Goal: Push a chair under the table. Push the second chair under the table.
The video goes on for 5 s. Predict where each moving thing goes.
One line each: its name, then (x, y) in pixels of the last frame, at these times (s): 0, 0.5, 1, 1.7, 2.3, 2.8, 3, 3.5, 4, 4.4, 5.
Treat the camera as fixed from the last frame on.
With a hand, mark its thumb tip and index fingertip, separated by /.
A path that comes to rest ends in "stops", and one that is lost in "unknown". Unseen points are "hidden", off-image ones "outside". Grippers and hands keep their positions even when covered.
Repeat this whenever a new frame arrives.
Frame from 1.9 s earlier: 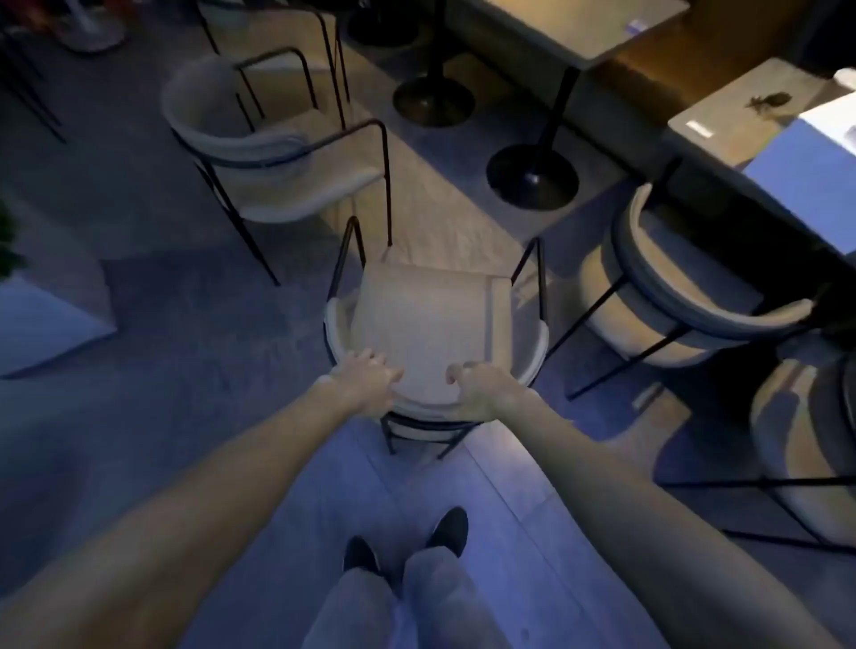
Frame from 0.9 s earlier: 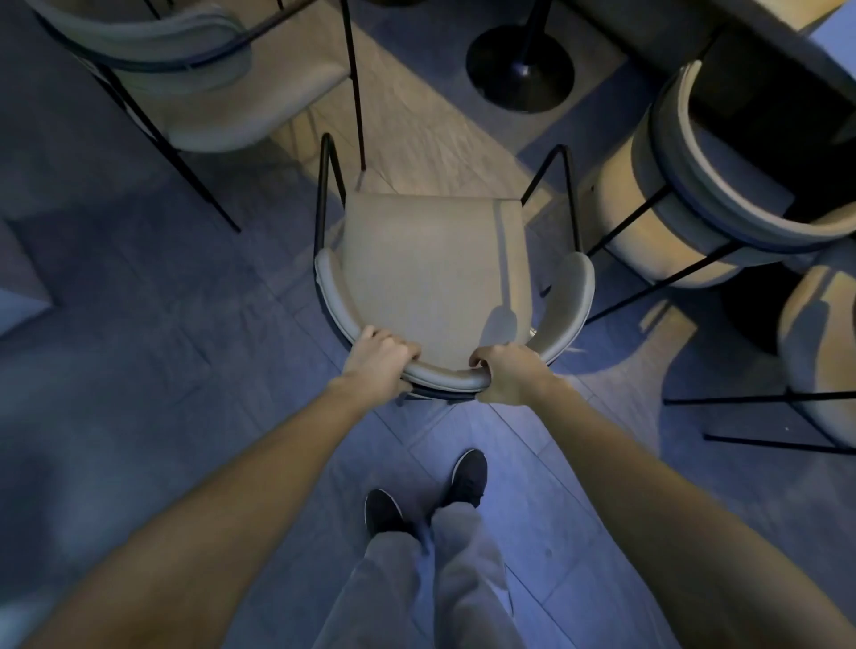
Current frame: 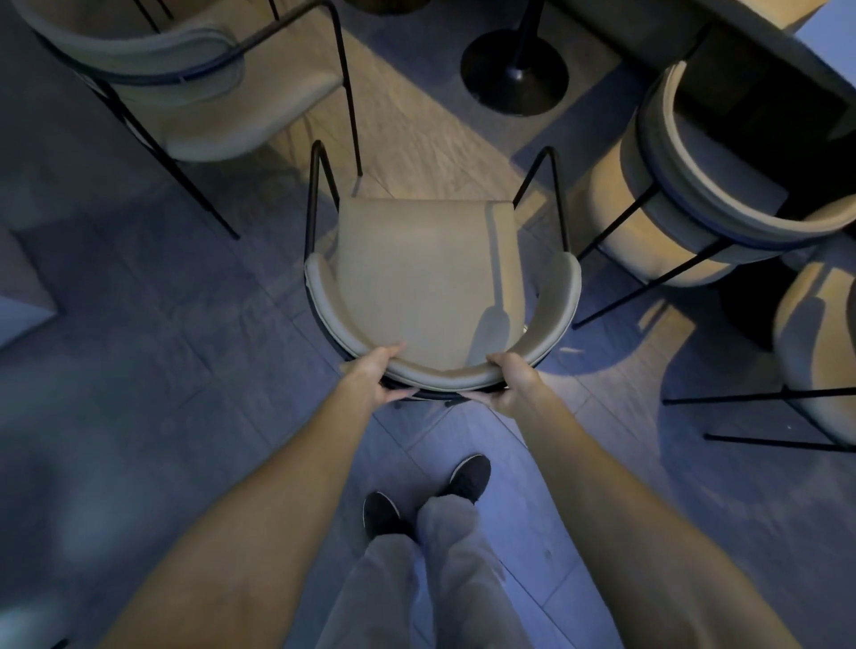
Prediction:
beige armchair with black metal frame: (435, 292) (448, 269) (458, 197) (476, 110) (496, 63) (508, 32) (515, 24) (521, 17) (524, 12) (531, 25) (531, 25)
left hand: (413, 340)/(395, 353) (421, 337)/(424, 337) (411, 236)/(413, 242) (432, 115)/(430, 124) (459, 51)/(455, 64) outside/(449, 4) outside outside outside outside outside
right hand: (480, 360)/(484, 362) (502, 338)/(504, 337) (488, 252)/(497, 257) (497, 130)/(502, 138) (520, 62)/(523, 73) (520, 21)/(524, 36) (525, 9)/(530, 25) outside/(541, 2) outside outside outside

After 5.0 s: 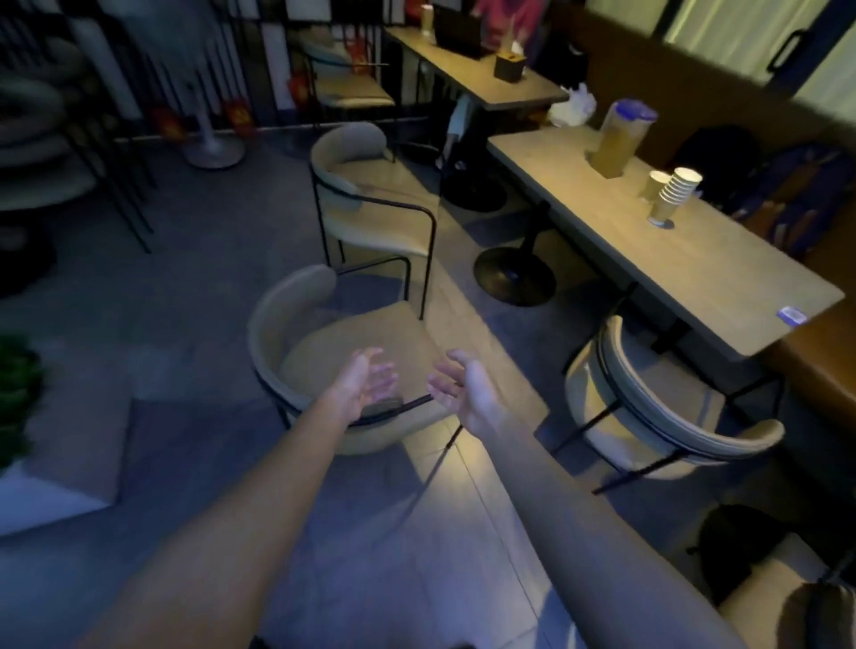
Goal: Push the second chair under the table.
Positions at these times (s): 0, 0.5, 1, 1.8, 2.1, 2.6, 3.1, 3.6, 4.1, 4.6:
beige armchair with black metal frame: (350, 359) (350, 359) (350, 359) (373, 373) (375, 377) (389, 370) (409, 362) (440, 351) (475, 322) (497, 307)
left hand: (378, 353)/(384, 351) (214, 346)/(209, 336) (237, 337)/(231, 326) (273, 344)/(269, 354) (277, 347)/(277, 355) (290, 334)/(294, 341) (331, 336)/(333, 346) (371, 309)/(368, 321) (414, 273)/(413, 284) (446, 261)/(447, 269)
right hand: (448, 357)/(442, 358) (279, 356)/(283, 368) (293, 341)/(297, 360) (277, 373)/(276, 392) (285, 370)/(290, 390) (303, 365)/(313, 377) (361, 356)/(369, 367) (394, 330)/(403, 345) (436, 287)/(443, 296) (468, 273)/(474, 285)

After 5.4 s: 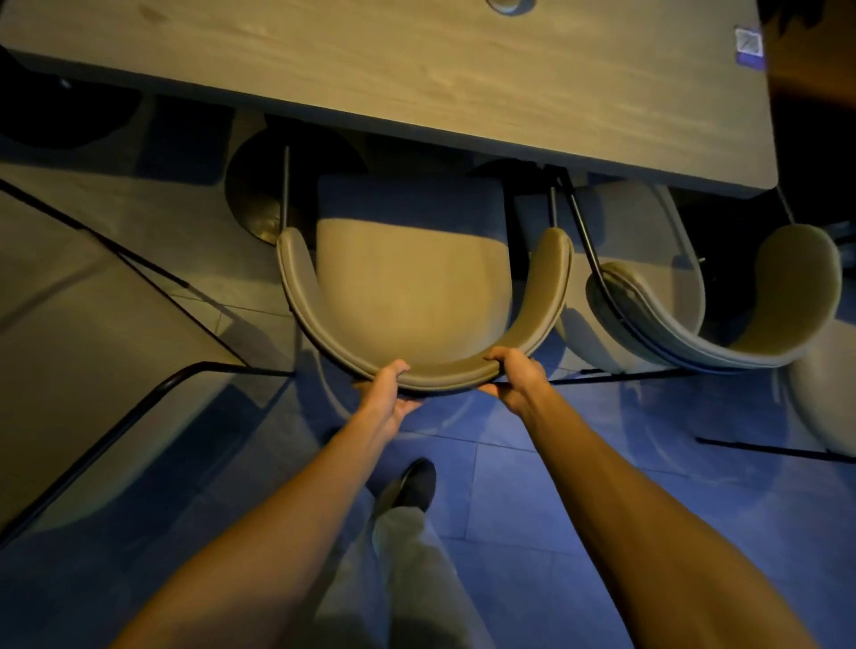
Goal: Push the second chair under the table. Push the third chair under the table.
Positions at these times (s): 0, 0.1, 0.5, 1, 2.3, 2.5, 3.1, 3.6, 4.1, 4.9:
beige armchair with black metal frame: (417, 284) (420, 283) (422, 281) (426, 279) (435, 289) stops
beige armchair with black metal frame: (87, 368) (87, 368) (87, 368) (87, 368) (87, 368) (87, 368) (87, 368) (87, 368) (87, 368) (64, 375)
left hand: (413, 371)/(413, 367) (414, 369)/(412, 366) (421, 365)/(393, 369) (432, 354)/(414, 360) outside outside outside outside outside outside
right hand: (484, 362)/(491, 351) (487, 361)/(493, 351) (490, 361)/(493, 353) (498, 344)/(507, 347) outside/(2, 416) outside outside outside outside outside

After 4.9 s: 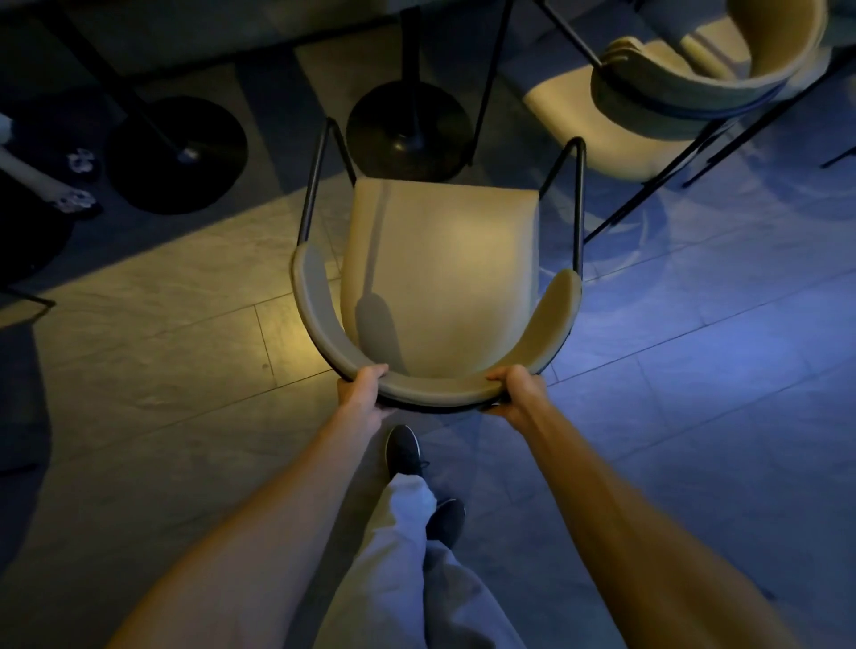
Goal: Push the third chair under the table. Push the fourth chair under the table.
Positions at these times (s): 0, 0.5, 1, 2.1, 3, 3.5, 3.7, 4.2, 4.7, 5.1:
beige armchair with black metal frame: (437, 288) (422, 239) (416, 197) (410, 138) (415, 123) (494, 103) stops
left hand: (393, 372)/(378, 373) (389, 310)/(381, 316) (398, 254)/(388, 265) (395, 159)/(385, 173) (399, 129)/(378, 151) (406, 112)/(403, 142) (409, 78)/(413, 96) outside/(573, 7) outside outside
right hand: (487, 383)/(495, 370) (482, 296)/(488, 285) (480, 225)/(494, 221) (477, 141)/(482, 146) (477, 111)/(491, 122) (491, 101)/(491, 99) (493, 65)/(488, 68) (648, 2)/(634, 15) outside outside

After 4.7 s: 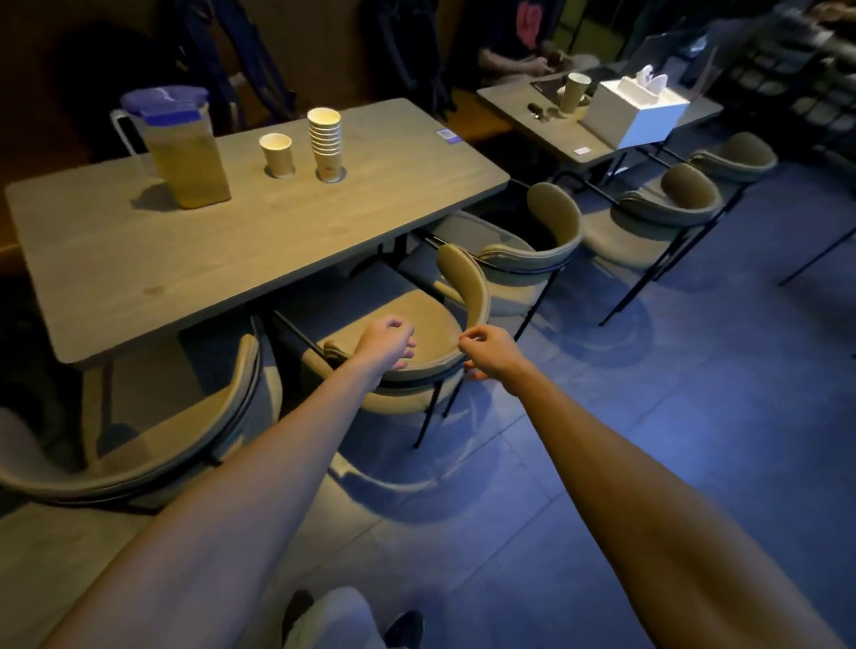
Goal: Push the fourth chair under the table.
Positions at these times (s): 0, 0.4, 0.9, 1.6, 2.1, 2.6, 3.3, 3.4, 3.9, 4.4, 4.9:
beige armchair with black metal frame: (506, 261) (506, 261) (506, 261) (506, 261) (509, 247) (505, 253) (528, 252) (530, 250) (536, 266) (541, 277) (540, 282)
left hand: (411, 323)/(415, 331) (502, 274)/(503, 284) (561, 238)/(561, 239) (572, 250)/(557, 246) (564, 261)/(553, 256) (572, 265)/(558, 253) (591, 275)/(583, 263) (594, 277)/(586, 265) (602, 294)/(596, 282) (611, 307)/(605, 296) (617, 316)/(609, 303)
right hand: (461, 344)/(457, 345) (536, 302)/(534, 302) (589, 245)/(585, 245) (588, 239)/(579, 235) (582, 237)/(569, 236) (579, 246)/(565, 244) (606, 262)/(594, 258) (609, 267)/(596, 261) (617, 282)/(605, 276) (626, 294)/(615, 290) (633, 302)/(622, 297)

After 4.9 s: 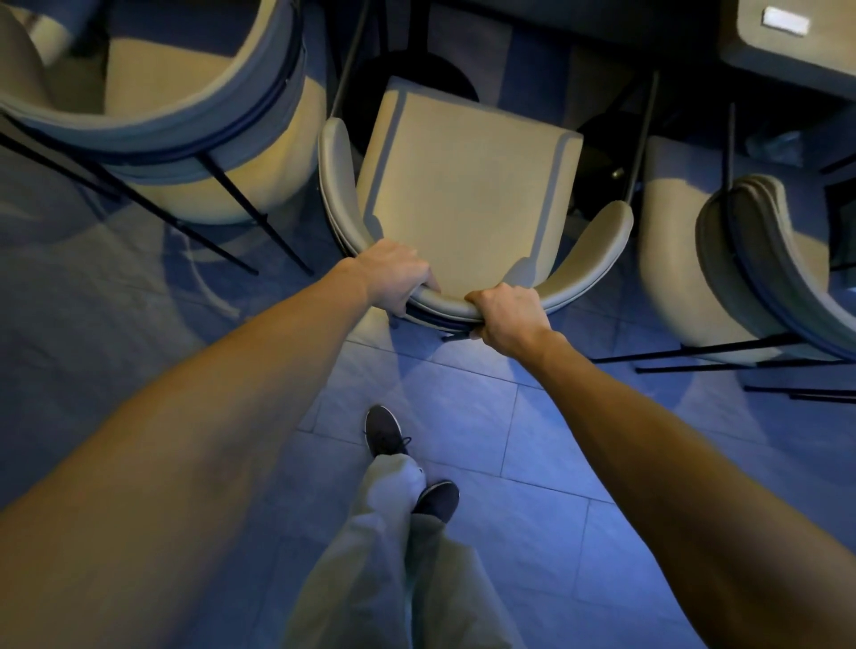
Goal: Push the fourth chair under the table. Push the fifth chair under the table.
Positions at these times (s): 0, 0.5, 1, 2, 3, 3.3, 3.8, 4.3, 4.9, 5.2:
beige armchair with black metal frame: (468, 203) (458, 215) (468, 224) (470, 224) (486, 229) stops
beige armchair with black metal frame: (174, 100) (174, 100) (174, 100) (174, 100) (174, 100) (174, 100) (188, 84) (217, 108) (227, 122) (232, 138)
left hand: (408, 310)/(437, 289) (408, 325)/(438, 300) (407, 332)/(439, 310) (418, 342)/(432, 309) (136, 235)/(149, 183) outside/(17, 104) (36, 133)/(52, 82) (86, 146)/(112, 124) (82, 158)/(124, 145) (65, 187)/(109, 177)
right hand: (474, 322)/(475, 302) (479, 327)/(474, 306) (474, 344)/(475, 322) (484, 352)/(484, 328) (233, 253)/(244, 192) (61, 159)/(80, 105) (123, 117)/(130, 86) (192, 131)/(191, 129) (190, 179)/(191, 164) (174, 209)/(176, 197)

